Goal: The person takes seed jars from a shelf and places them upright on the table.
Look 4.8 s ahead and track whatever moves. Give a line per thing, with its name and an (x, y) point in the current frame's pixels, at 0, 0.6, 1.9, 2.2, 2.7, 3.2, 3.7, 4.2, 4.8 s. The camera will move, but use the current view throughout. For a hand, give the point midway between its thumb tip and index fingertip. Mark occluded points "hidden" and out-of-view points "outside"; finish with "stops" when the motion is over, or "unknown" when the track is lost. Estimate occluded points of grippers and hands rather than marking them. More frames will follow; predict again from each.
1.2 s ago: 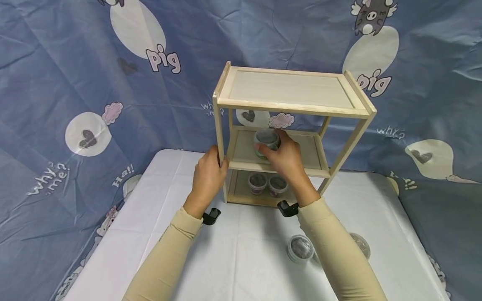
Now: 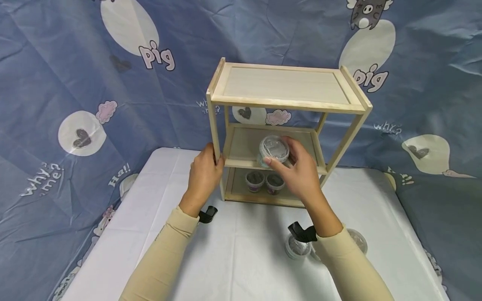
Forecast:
clear seed jar with green label: (273, 152) (279, 193) (270, 235) (270, 237) (270, 241) (271, 244) stops
right hand: (268, 148) (275, 189) (265, 233) (265, 235) (265, 240) (266, 243) (267, 245) (268, 245) (269, 240)

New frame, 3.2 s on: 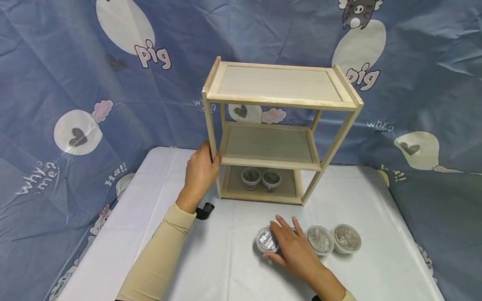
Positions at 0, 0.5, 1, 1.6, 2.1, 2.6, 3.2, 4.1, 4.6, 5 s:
right hand: (262, 239) (263, 241) (265, 241) (265, 236) (266, 216) (268, 194) (262, 177) stops

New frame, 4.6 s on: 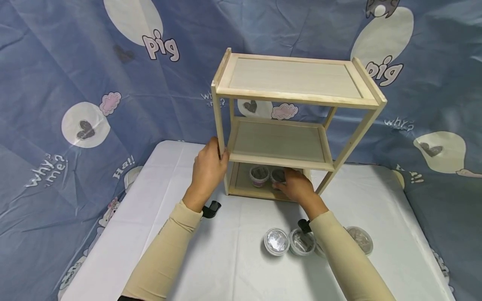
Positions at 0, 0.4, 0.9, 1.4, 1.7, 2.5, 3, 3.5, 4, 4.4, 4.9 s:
clear seed jar with pink label: (279, 178) (280, 178) (281, 176) (277, 180) (269, 190) (254, 224) (252, 236) (251, 239) stops
right hand: (274, 175) (274, 174) (273, 170) (272, 178) (265, 189) (247, 224) (246, 236) (245, 239) (246, 238) (240, 226) (242, 193)

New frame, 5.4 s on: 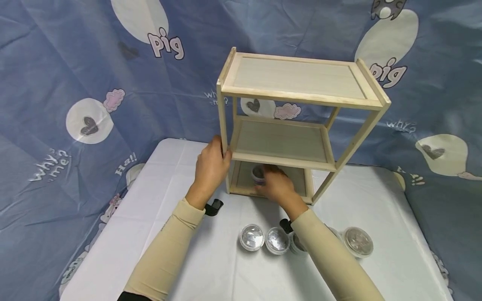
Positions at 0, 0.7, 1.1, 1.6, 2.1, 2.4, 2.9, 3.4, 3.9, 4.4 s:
clear seed jar with pink label: (260, 175) (259, 174) (259, 175) (260, 175) (260, 177) (253, 184) (233, 210) (224, 231) (223, 234) (226, 235)
right hand: (253, 175) (253, 172) (254, 173) (255, 173) (255, 175) (248, 184) (226, 209) (220, 232) (220, 234) (223, 235)

